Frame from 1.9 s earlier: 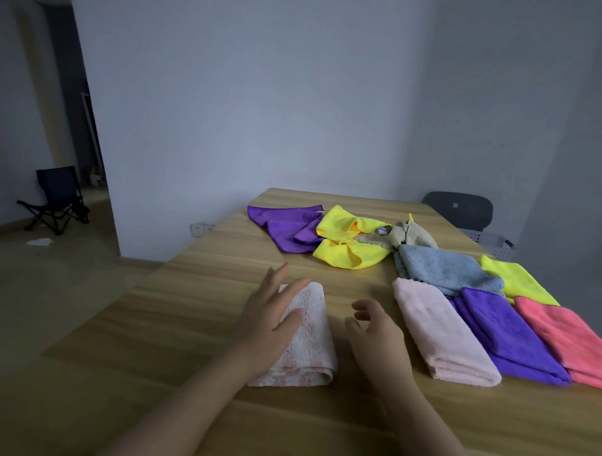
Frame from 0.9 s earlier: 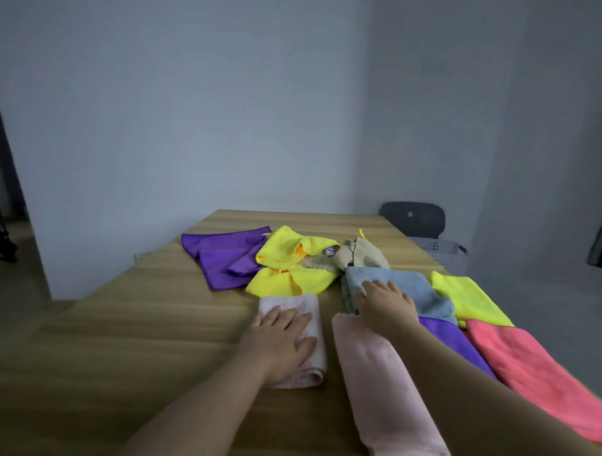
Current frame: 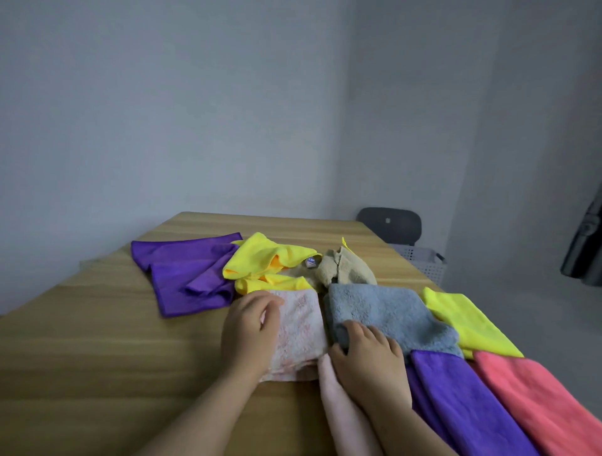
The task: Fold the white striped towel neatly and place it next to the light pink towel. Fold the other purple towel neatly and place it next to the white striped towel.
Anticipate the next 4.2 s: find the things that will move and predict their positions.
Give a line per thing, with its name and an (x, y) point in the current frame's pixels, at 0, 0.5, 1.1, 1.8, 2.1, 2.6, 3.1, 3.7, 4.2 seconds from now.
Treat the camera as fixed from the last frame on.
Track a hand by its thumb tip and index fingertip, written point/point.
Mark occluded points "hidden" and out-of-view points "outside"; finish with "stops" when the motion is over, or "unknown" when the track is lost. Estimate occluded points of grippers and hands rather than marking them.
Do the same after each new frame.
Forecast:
purple towel: (188, 271) (189, 272) (133, 327) (57, 395) (63, 393) (38, 415) (12, 445) outside outside
left hand: (267, 302)/(283, 307) (240, 312)/(224, 298) (158, 430)/(152, 388) outside/(30, 442) outside/(31, 455) (14, 448)/(11, 408) outside outside/(24, 434) outside/(44, 441)
right hand: (335, 336)/(337, 315) (337, 333)/(336, 317) (223, 398)/(231, 356) outside outside outside outside/(170, 446) outside outside

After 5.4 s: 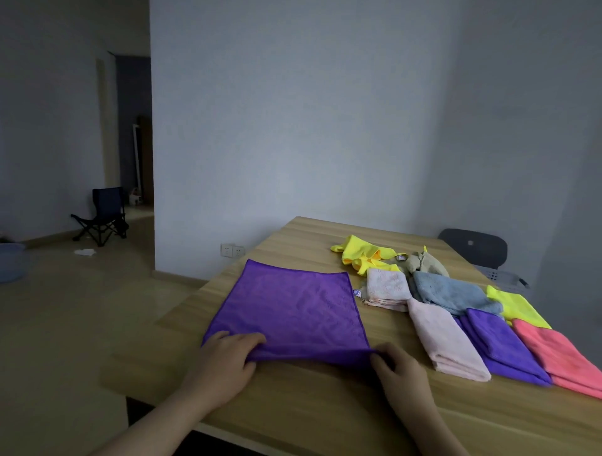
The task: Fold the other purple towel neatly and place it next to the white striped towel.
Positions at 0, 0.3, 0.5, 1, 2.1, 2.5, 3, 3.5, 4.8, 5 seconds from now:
purple towel: (293, 314) (300, 314) (299, 320) (297, 319) (317, 318) (314, 312) (310, 322) (313, 348) stops
left hand: (256, 349)/(270, 324) (225, 332)/(235, 325) (232, 342)/(242, 339) (246, 366)/(254, 366) (255, 268)/(261, 273) (259, 268)/(260, 271) (261, 278)/(260, 277) (259, 290)/(258, 301) (261, 299)/(263, 304) (263, 307)/(262, 305)
right hand: (370, 357)/(365, 361) (388, 355)/(381, 355) (387, 356)/(380, 355) (384, 357)/(379, 359) (381, 304)/(382, 301) (373, 280)/(373, 277) (363, 301)/(363, 291) (385, 323)/(386, 330) (392, 325)/(383, 320) (391, 324)/(382, 319)

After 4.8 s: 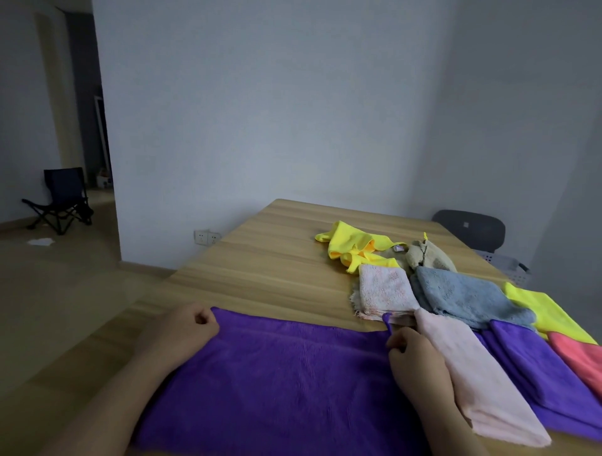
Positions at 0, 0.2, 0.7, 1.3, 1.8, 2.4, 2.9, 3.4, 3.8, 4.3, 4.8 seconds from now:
purple towel: (293, 389) (293, 388) (296, 383) (299, 392) (307, 359) (320, 362) (333, 370) (297, 361) (299, 364) (297, 365) (303, 353)
left hand: (214, 321)/(216, 329) (216, 332)/(214, 331) (263, 363)/(269, 319) (276, 406)/(273, 355) (295, 368)/(287, 329) (279, 358)/(275, 320) (302, 366)/(294, 328) (265, 294)/(286, 316) (277, 316)/(282, 316) (271, 342)/(268, 345) (302, 384)/(308, 333)
right hand: (397, 351)/(385, 345) (395, 350)/(383, 341) (301, 380)/(312, 339) (321, 400)/(336, 359) (386, 347)/(394, 345) (381, 348)/(399, 341) (396, 332)/(388, 310) (311, 321)/(327, 273) (332, 341)/(329, 325) (325, 364)/(317, 337) (300, 389)/(301, 341)

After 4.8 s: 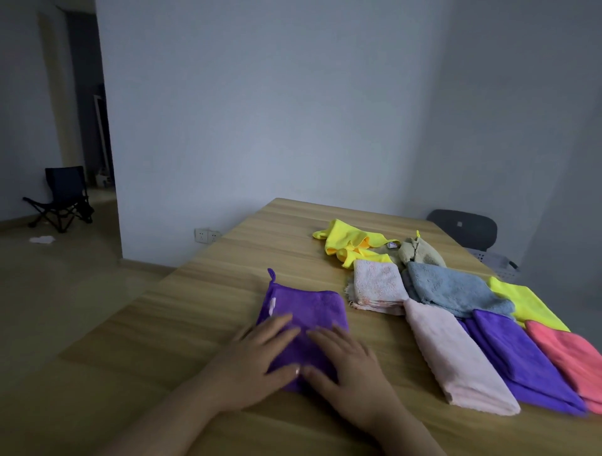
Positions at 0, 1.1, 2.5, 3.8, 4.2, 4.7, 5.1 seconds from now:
purple towel: (301, 335) (311, 336) (320, 332) (335, 341) (375, 354) (379, 334) (392, 341)
left hand: (300, 361)/(305, 318) (271, 317)/(276, 321) (287, 303)/(300, 305) (322, 328)/(320, 325) (397, 363)/(402, 341) (406, 338)/(399, 310) (379, 339)/(390, 316)
right hand: (298, 365)/(299, 325) (321, 390)/(327, 340) (368, 325)/(352, 315) (392, 347)/(390, 333) (477, 370)/(469, 359) (470, 366)/(461, 352) (460, 393)/(460, 371)

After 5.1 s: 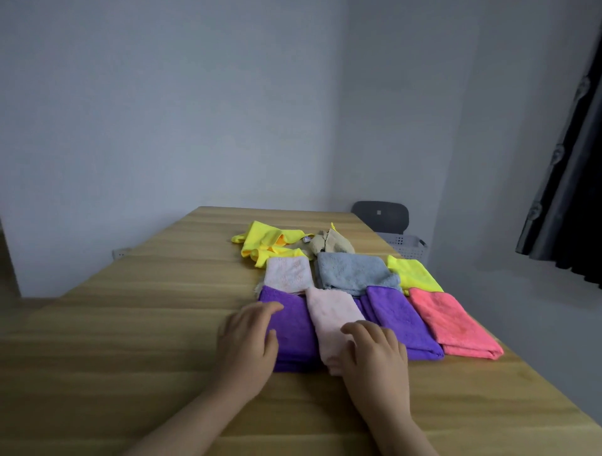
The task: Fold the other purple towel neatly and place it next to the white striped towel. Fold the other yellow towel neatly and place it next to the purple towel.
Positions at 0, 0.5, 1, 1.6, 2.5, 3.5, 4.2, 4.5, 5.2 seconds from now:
yellow towel: (277, 254) (277, 254) (275, 250) (213, 188) (184, 303) (169, 324) (170, 324) (146, 303) (140, 307)
left hand: (270, 331)/(279, 307) (225, 290)/(223, 284) (211, 267)/(207, 259) (186, 275)/(160, 252) (176, 326)/(175, 302) (178, 341)/(164, 298) (150, 334)/(146, 317) (122, 316)/(120, 302) (123, 322)/(76, 287)
right hand: (342, 364)/(340, 345) (251, 275)/(249, 268) (252, 260)/(259, 254) (204, 138)/(218, 116) (213, 325)/(215, 313) (207, 328)/(224, 297) (187, 334)/(205, 311) (200, 322)/(196, 295) (211, 307)/(218, 284)

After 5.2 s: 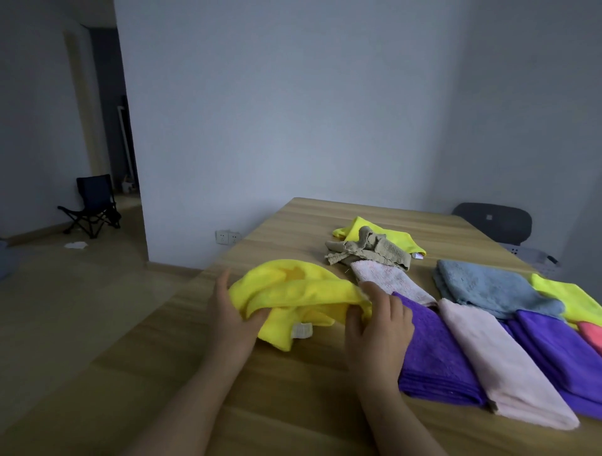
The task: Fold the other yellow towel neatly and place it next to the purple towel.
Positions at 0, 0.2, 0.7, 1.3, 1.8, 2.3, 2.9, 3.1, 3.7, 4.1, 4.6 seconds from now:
yellow towel: (293, 297) (297, 311) (298, 325) (292, 294) (280, 382) (277, 392) (275, 402) (280, 406) (286, 412) (273, 391) (284, 392)
left hand: (267, 306)/(230, 267) (275, 325)/(249, 276) (252, 319)/(244, 303) (222, 252)/(228, 238) (248, 338)/(237, 342) (261, 363)/(252, 333) (249, 342)/(251, 332) (250, 354)/(243, 315) (282, 341)/(272, 344) (242, 270)/(262, 248) (281, 341)/(267, 314)
right hand: (353, 307)/(360, 284) (332, 334)/(336, 318) (346, 336)/(354, 322) (385, 285)/(374, 269) (326, 356)/(335, 366) (309, 339)/(323, 324) (344, 366)/(334, 348) (349, 354)/(327, 332) (325, 347)/(323, 343) (327, 339)/(323, 323) (308, 347)/(311, 334)

